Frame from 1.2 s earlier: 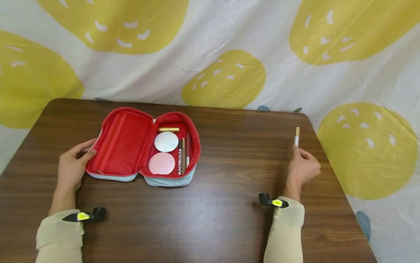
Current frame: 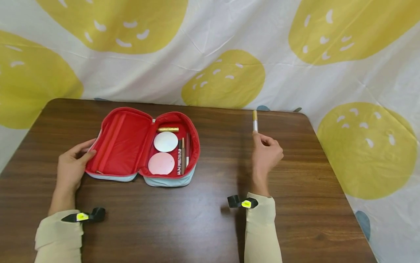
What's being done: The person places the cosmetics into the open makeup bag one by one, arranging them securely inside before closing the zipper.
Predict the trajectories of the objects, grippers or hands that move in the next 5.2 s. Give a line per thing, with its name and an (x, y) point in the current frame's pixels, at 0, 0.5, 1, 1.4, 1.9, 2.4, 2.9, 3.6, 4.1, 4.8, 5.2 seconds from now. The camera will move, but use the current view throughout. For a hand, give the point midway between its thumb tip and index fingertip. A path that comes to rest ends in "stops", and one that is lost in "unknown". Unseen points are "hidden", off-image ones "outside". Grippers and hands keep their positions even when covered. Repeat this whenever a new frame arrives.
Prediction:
slim gold and silver makeup pen: (255, 122) (224, 122) (194, 130) (188, 135) (183, 141) (180, 147) stops
left hand: (104, 143) (105, 143) (105, 143) (105, 144) (105, 144) (105, 143) (103, 141) (102, 134) (107, 134) (117, 128) (118, 129)
right hand: (256, 133) (228, 133) (200, 140) (193, 146) (193, 147) (196, 146) (202, 140) (207, 142) stops

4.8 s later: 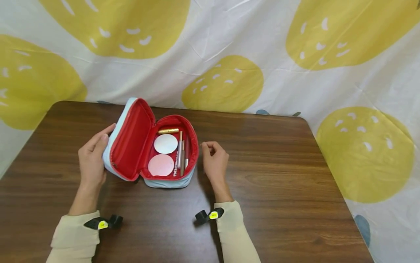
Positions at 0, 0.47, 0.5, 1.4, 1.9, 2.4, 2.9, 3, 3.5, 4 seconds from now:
left hand: (119, 129) (119, 130) (117, 130) (105, 142) (105, 142) (107, 137) (123, 140) (124, 141) (136, 145) unknown

